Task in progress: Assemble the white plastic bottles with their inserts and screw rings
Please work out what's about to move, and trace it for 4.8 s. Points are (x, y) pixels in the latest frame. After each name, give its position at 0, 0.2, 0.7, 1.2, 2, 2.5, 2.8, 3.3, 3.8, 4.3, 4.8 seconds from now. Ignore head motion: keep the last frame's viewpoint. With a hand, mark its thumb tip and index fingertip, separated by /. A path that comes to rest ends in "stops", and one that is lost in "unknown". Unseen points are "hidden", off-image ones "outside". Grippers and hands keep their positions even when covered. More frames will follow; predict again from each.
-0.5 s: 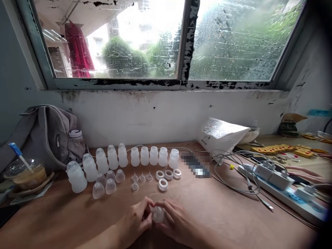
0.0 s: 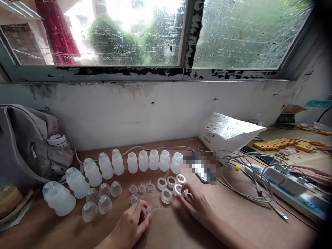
white screw ring: (177, 190) (181, 197) (181, 199) (183, 210) outside stops
clear silicone nipple: (148, 211) (145, 206) (144, 200) (142, 203) stops
white plastic bottle: (118, 165) (118, 165) (118, 165) (118, 165) (148, 179) (167, 209) (169, 209) (175, 192) (171, 192) (160, 208) (155, 224)
clear dome cap: (116, 154) (116, 154) (116, 154) (116, 154) (118, 187) (144, 236) (141, 246) (118, 215) (113, 209) (112, 228) (112, 228)
white screw ring: (117, 159) (117, 159) (117, 159) (117, 159) (132, 183) (151, 224) (153, 227) (163, 202) (159, 202) (146, 225) (144, 234)
left hand: (147, 216)/(147, 212) (147, 210)/(148, 204) (143, 205)/(143, 211) (139, 197)/(142, 191) (124, 201)/(123, 181) outside/(150, 228) outside (123, 221)/(116, 207) (116, 210)/(117, 198) (150, 244)/(150, 222) outside/(137, 246)
right hand: (180, 196)/(182, 195) (184, 203)/(183, 197) (187, 203)/(185, 205) (188, 207)/(179, 204) (191, 218)/(182, 198) (181, 213)/(175, 220) (186, 211)/(183, 218) (192, 201)/(188, 201) (189, 202)/(182, 198) (178, 226)/(173, 224) outside

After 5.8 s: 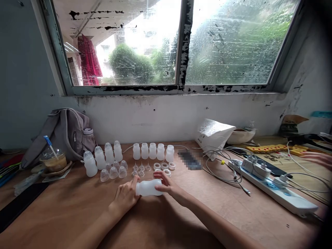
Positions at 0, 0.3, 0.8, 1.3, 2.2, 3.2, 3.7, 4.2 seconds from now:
white plastic bottle: (150, 187) (149, 184) (156, 175) (157, 171) (156, 168) (129, 153) stops
white screw ring: (137, 189) (136, 187) (142, 176) (141, 180) (146, 188) (146, 188) (145, 186) (153, 186)
clear silicone nipple: hidden hidden (137, 176) (140, 176) (146, 187) (146, 187) (145, 185) (149, 186)
left hand: (138, 191)/(139, 182) (139, 191)/(137, 183) (140, 182)/(139, 174) (135, 176)/(131, 187) (151, 159)/(149, 161) (131, 147)/(129, 146) (150, 188)/(145, 184) (149, 188)/(149, 184)
right hand: (156, 185)/(155, 176) (157, 187)/(153, 175) (162, 171)/(160, 170) (165, 168)/(162, 169) (165, 167)/(157, 174) (163, 172)/(158, 178) (156, 184)/(156, 182) (152, 193)/(150, 182)

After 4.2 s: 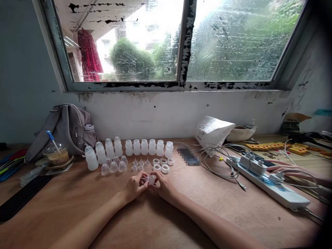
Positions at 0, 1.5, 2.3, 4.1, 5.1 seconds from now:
white screw ring: (152, 180) (175, 171) (174, 169) hidden hidden
clear silicone nipple: (148, 180) (147, 167) stops
white plastic bottle: (118, 149) (118, 149) (118, 149) (159, 175) (171, 169)
clear dome cap: (117, 140) (117, 140) (117, 140) (143, 181) (145, 180)
white screw ring: (118, 144) (118, 144) (118, 144) (149, 179) (157, 172)
left hand: (148, 182)/(148, 178) (150, 168)/(148, 165) (141, 154)/(139, 150) unknown
right hand: (150, 187)/(148, 176) (178, 176)/(175, 169) (174, 168)/(176, 166) (162, 166)/(162, 170) (174, 171)/(173, 163)

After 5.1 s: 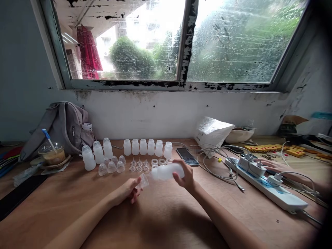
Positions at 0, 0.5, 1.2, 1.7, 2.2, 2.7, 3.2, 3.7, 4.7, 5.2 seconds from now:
white plastic bottle: (171, 172) (167, 172) (163, 175) (163, 170) (152, 182) (147, 183) (147, 180) (153, 175) (154, 167) (153, 167)
clear dome cap: (143, 181) (138, 173) (97, 179) (99, 179) stops
white screw ring: (156, 174) (154, 175) (151, 179) (151, 173) (140, 183) (135, 184) (135, 182) (141, 174) (142, 183) (146, 190)
clear silicone nipple: (150, 174) (149, 176) (147, 181) hidden hidden hidden hidden (136, 173) (142, 180) (146, 188)
left hand: (140, 176)/(142, 189) (138, 172)/(141, 171) (102, 179)/(93, 180) (127, 176)/(121, 169) (141, 185)/(140, 180) (138, 189)/(138, 186) (134, 183)/(134, 180) (140, 182)/(139, 169) (141, 176)/(137, 181) (141, 163)/(140, 163)
right hand: (173, 173)/(172, 164) (167, 171)/(168, 164) (163, 173)/(164, 168) (164, 166)/(165, 165) (153, 179)/(155, 176) (153, 194)/(146, 187) (155, 177)/(151, 173) (159, 169)/(158, 171) (163, 163)/(156, 169) (162, 165)/(154, 169)

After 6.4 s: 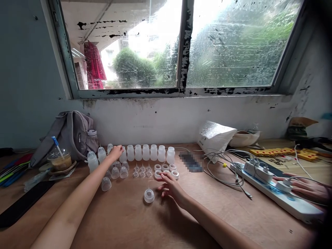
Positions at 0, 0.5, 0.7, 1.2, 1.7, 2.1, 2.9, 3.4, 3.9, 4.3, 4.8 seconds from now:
white screw ring: (149, 196) (149, 196) (149, 197) (150, 194) (150, 194) (151, 194) (160, 183) stops
clear silicone nipple: (149, 194) (149, 194) (149, 195) (147, 192) (147, 192) (147, 193) (134, 180) stops
white bottle with ring and nipple: (110, 150) (110, 150) (110, 150) (110, 150) (110, 150) (110, 150) (110, 150) (110, 150) (111, 157) (126, 150) (155, 188)
clear dome cap: (110, 147) (110, 147) (110, 147) (110, 147) (110, 147) (110, 147) (110, 147) (110, 147) (110, 149) (119, 145) (143, 188)
left hand: (124, 150)/(123, 151) (143, 175)/(144, 172) (152, 201)/(153, 193) (148, 193)/(148, 190) (146, 193)/(148, 191) (144, 194)/(149, 191) (135, 181)/(135, 177) (133, 173)/(132, 170) (113, 148)/(111, 145) (126, 150)/(120, 144) (149, 196)/(148, 184)
right hand: (163, 175)/(161, 175) (161, 196)/(153, 186) (156, 203)/(150, 192) (151, 201)/(147, 187) (150, 201)/(146, 189) (152, 201)/(147, 190) (163, 187)/(161, 178) (163, 185)/(162, 179) (162, 185)/(160, 177) (161, 177)/(160, 171) (159, 177)/(160, 183)

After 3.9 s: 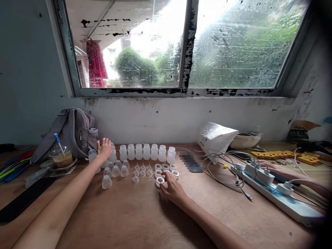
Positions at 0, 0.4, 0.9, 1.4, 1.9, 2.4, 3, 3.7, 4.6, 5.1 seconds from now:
white bottle with ring and nipple: (113, 154) (129, 148) (157, 186) (153, 187) (154, 189) (167, 177) (166, 180) (164, 178) (159, 175) (163, 166)
clear dome cap: (112, 147) (121, 143) (143, 186) (140, 192) (140, 193) (123, 172) (120, 177) hidden (118, 176) (118, 176)
left hand: (114, 146)/(112, 143) (128, 148)/(122, 142) (149, 194)/(148, 182) (148, 200)/(147, 186) (148, 201)/(147, 186) (128, 175)/(123, 170) (125, 178)/(122, 174) (125, 176)/(129, 169) (147, 188)/(146, 183) (144, 159)/(144, 158)
right hand: (162, 184)/(160, 176) (161, 176)/(160, 170) (160, 176)/(161, 181) (159, 177)/(162, 183) (156, 177)/(159, 183) (169, 167)/(168, 172) (167, 170)/(167, 175) (166, 169)/(165, 175) (159, 188)/(159, 176) (164, 174)/(163, 167)

